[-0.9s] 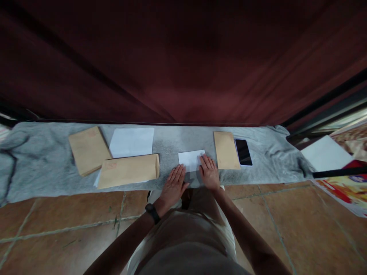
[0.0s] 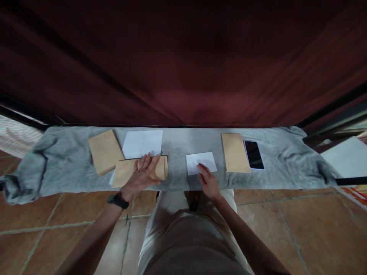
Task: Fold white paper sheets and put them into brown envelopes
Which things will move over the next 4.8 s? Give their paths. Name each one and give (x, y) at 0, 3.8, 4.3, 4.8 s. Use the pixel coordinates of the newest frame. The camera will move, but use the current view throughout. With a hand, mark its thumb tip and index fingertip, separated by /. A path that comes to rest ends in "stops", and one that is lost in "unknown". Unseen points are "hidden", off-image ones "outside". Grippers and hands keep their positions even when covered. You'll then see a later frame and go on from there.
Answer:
brown envelope: (139, 170) (202, 216) (198, 212) (187, 199)
left hand: (160, 180)/(158, 157) (195, 214)/(219, 213) (193, 220)/(210, 210) (185, 207)/(196, 189)
right hand: (200, 175)/(195, 167) (181, 205)/(182, 184) (197, 215)/(195, 192) unknown

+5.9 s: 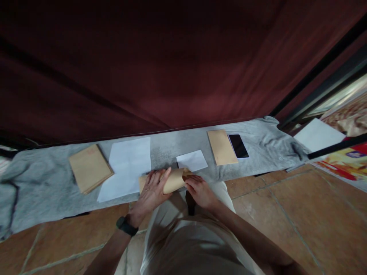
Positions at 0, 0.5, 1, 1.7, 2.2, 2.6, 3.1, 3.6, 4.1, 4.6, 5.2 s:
brown envelope: (165, 181) (164, 181) (161, 179) (158, 178) (155, 178) (153, 180) (152, 180) (153, 181) (152, 182) (153, 181) (160, 180)
folded white paper: (192, 161) (192, 161) (190, 161) (189, 163) (188, 164) (188, 164) (191, 162) (193, 170) (193, 174) (192, 175) (187, 175)
left hand: (169, 190)/(170, 169) (169, 189)/(169, 167) (169, 187)/(167, 164) (168, 184)/(163, 163) (165, 185)/(159, 164) (164, 186)/(156, 165) (161, 187)/(154, 166) (163, 188)/(158, 167) (162, 187)/(160, 168) (163, 186)/(163, 167) (168, 186)/(169, 166)
right hand: (185, 186)/(181, 187) (183, 184)/(180, 184) (198, 165)/(195, 161) (200, 160)/(202, 157) (197, 163)/(202, 158) (198, 163)/(202, 159) (200, 161)/(200, 161) (203, 168)/(202, 167) (203, 170)/(198, 169) (202, 171)/(198, 169) (188, 173)/(187, 177)

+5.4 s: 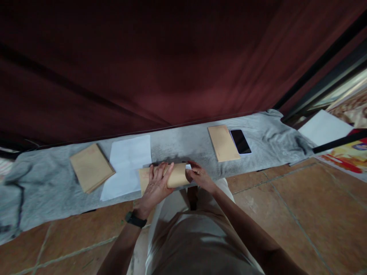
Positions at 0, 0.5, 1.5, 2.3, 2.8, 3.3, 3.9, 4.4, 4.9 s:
brown envelope: (163, 178) (166, 177) (167, 174) (179, 152) (185, 152) (183, 153) stops
left hand: (172, 184)/(173, 164) (175, 184)/(176, 163) (174, 181)/(178, 161) (188, 172)/(188, 172) (187, 168)/(184, 168) (179, 170)/(178, 166) (191, 170)/(191, 160) (189, 177)/(185, 163) (187, 184)/(187, 172)
right hand: (186, 170)/(187, 177) (187, 172)/(186, 175) (190, 170)/(190, 171) (193, 169)/(195, 171) (194, 168)/(196, 170) (201, 172)/(197, 166) (193, 176)/(188, 169) stops

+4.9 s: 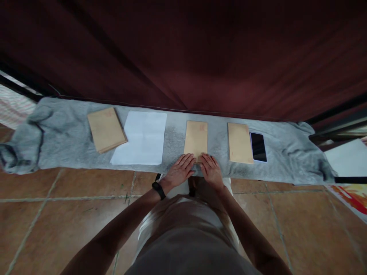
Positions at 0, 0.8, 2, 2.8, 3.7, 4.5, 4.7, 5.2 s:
left hand: (194, 172)/(196, 161) (193, 172)/(196, 161) (193, 171)/(196, 161) (192, 166)/(196, 160) (191, 160)/(193, 158) (194, 171)/(201, 163) (196, 172)/(201, 162) (193, 171)/(198, 163)
right hand: (201, 166)/(198, 157) (198, 147)/(193, 142) (196, 141)/(193, 134) (202, 167)/(197, 159) (205, 161)/(203, 161) (205, 160)/(203, 160) (205, 160)/(203, 159) (196, 170)/(195, 158)

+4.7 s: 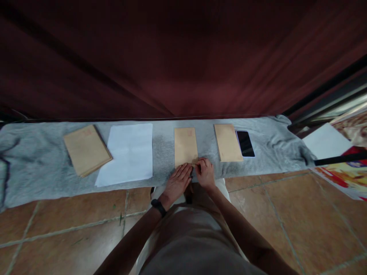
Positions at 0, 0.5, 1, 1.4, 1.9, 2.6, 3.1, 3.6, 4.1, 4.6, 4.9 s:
left hand: (189, 179)/(194, 168) (187, 179)/(190, 169) (188, 179)/(190, 167) (182, 179)/(181, 167) (180, 179)/(180, 168) (187, 179)/(186, 168) (191, 180)/(189, 167) (187, 182)/(187, 168) (184, 176)/(183, 168) (180, 165)/(175, 160) (180, 165)/(176, 162)
right hand: (197, 165)/(195, 165) (189, 177)/(186, 166) (192, 177)/(192, 166) (196, 178)/(196, 166) (185, 179)/(184, 168) (194, 178)/(192, 167) (195, 178)/(194, 167) (197, 179)/(195, 167) stops

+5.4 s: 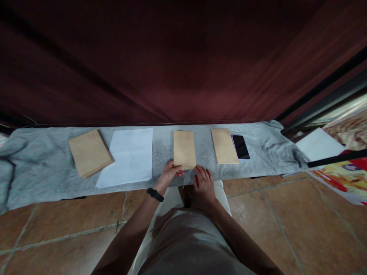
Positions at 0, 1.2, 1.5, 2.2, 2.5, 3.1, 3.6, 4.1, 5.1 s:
left hand: (186, 165)/(182, 166) (186, 167)/(182, 167) (186, 164)/(181, 164) (184, 176)/(185, 170) (188, 183)/(187, 170) (183, 185)/(181, 171) (182, 183)/(183, 171) (181, 183)/(182, 170) (176, 172)/(175, 162)

